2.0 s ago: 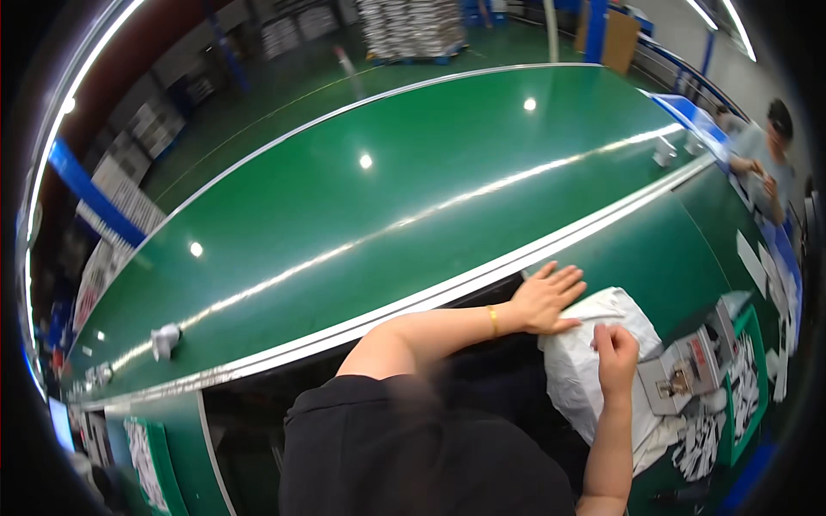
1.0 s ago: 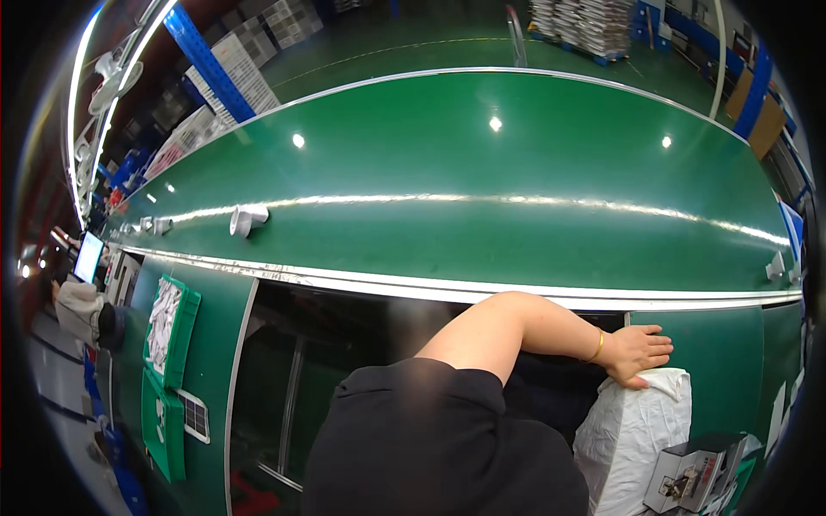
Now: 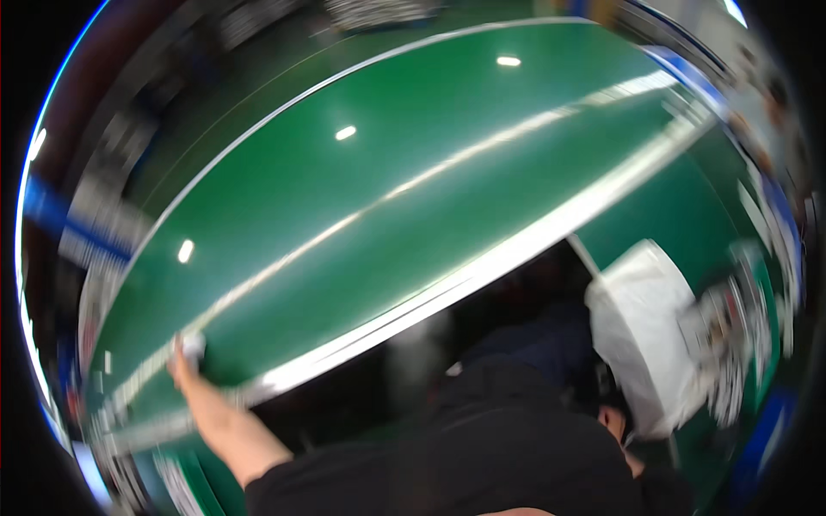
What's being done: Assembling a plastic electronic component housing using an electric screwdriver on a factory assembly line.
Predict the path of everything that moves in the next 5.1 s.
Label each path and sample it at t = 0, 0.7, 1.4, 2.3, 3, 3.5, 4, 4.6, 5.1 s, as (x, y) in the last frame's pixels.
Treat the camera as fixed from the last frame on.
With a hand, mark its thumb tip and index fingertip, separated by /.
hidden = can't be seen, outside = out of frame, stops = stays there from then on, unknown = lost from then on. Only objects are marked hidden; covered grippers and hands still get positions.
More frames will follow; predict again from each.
white toilet-shaped plastic housing: (191, 348) (617, 242) (655, 344) (643, 360) (635, 371) (631, 374) (640, 371) (635, 380) (643, 370)
small white battery cover: hidden hidden hidden (723, 392) (677, 378) (672, 375) (665, 377) (663, 382) (660, 374)
left hand: (177, 334)/(176, 346) (519, 191)/(518, 149) (658, 376)/(704, 310) (651, 392)/(693, 317) (644, 394)/(689, 342) (642, 397)/(687, 351) (671, 369)/(689, 327) (644, 405)/(692, 347) (639, 399)/(682, 337)
right hand: (600, 414)/(602, 413) (561, 397)/(561, 390) (657, 378)/(670, 358) (716, 394)/(726, 385) (680, 380)/(690, 369) (677, 373)/(688, 361) (671, 376)/(682, 355) (672, 378)/(678, 359) (722, 412)/(727, 425)

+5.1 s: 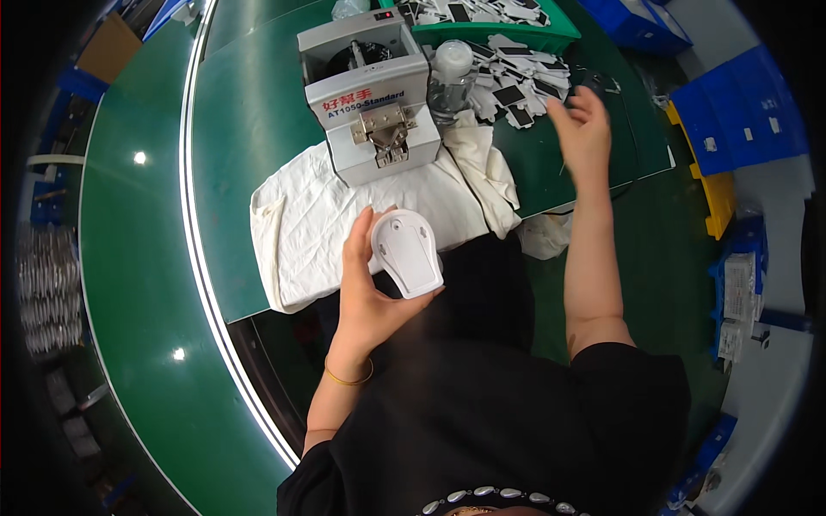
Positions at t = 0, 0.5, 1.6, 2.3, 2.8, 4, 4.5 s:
white toilet-shaped plastic housing: (407, 252) (412, 244) (425, 244) (430, 245) (432, 245) (420, 251) (367, 269)
small white battery cover: (410, 257) (424, 244) (434, 248) (437, 251) (439, 251) (433, 249) hidden
dark electric screwdriver: (582, 119) (585, 120) (379, 77) (397, 187) (400, 176) (592, 118) hidden
left hand: (436, 287)/(369, 208) (440, 275)/(395, 209) (441, 274)/(441, 229) (439, 282)/(441, 231) (441, 282)/(440, 233) (445, 276)/(423, 221) (392, 278)/(327, 202)
right hand: (550, 100)/(576, 90) (590, 113)/(575, 88) (403, 90)/(411, 16) (402, 185)/(415, 99) (401, 180)/(415, 103) (579, 91)/(587, 96) (561, 96)/(582, 87)

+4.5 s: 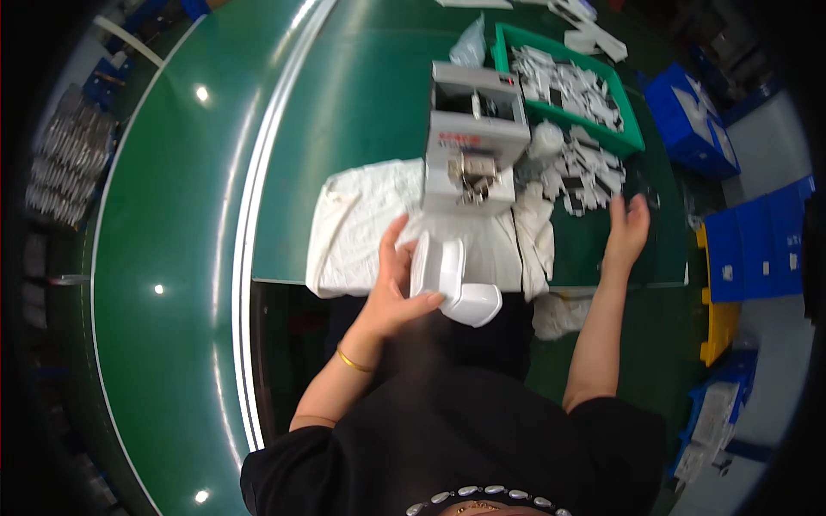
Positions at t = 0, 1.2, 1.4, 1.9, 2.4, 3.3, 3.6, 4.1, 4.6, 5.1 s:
white toilet-shaped plastic housing: (452, 279) (222, 141) (222, 123) stops
left hand: (441, 299)/(403, 215) (249, 157)/(237, 159) (242, 175)/(221, 177) (258, 207)/(240, 195) (372, 163)/(365, 154) (364, 159)/(360, 158) (365, 160)/(361, 158) (361, 158)/(358, 163) stops
right hand: (616, 199)/(635, 196) (412, 258)/(415, 240) (412, 259)/(412, 243) (418, 252)/(418, 238) (415, 255)/(417, 245) (412, 258)/(414, 248) stops

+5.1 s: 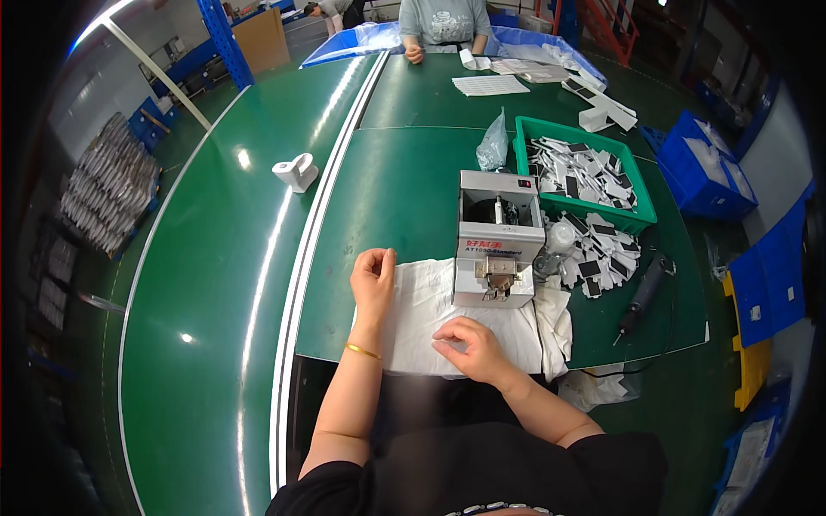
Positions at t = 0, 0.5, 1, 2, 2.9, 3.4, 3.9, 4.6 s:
left hand: (390, 252)/(388, 259) (389, 250)/(391, 261) (386, 247)/(397, 262) (390, 246)/(398, 259) (370, 256)/(375, 265) (264, 345)/(264, 344) (370, 297)/(360, 293) (370, 303)/(362, 302)
right hand: (436, 345)/(438, 338) (435, 347)/(436, 341) (437, 346)/(439, 341) (439, 346)/(440, 340) (453, 327)/(451, 324) (450, 324)/(450, 321) (447, 334)/(448, 330) (440, 343)/(442, 338)

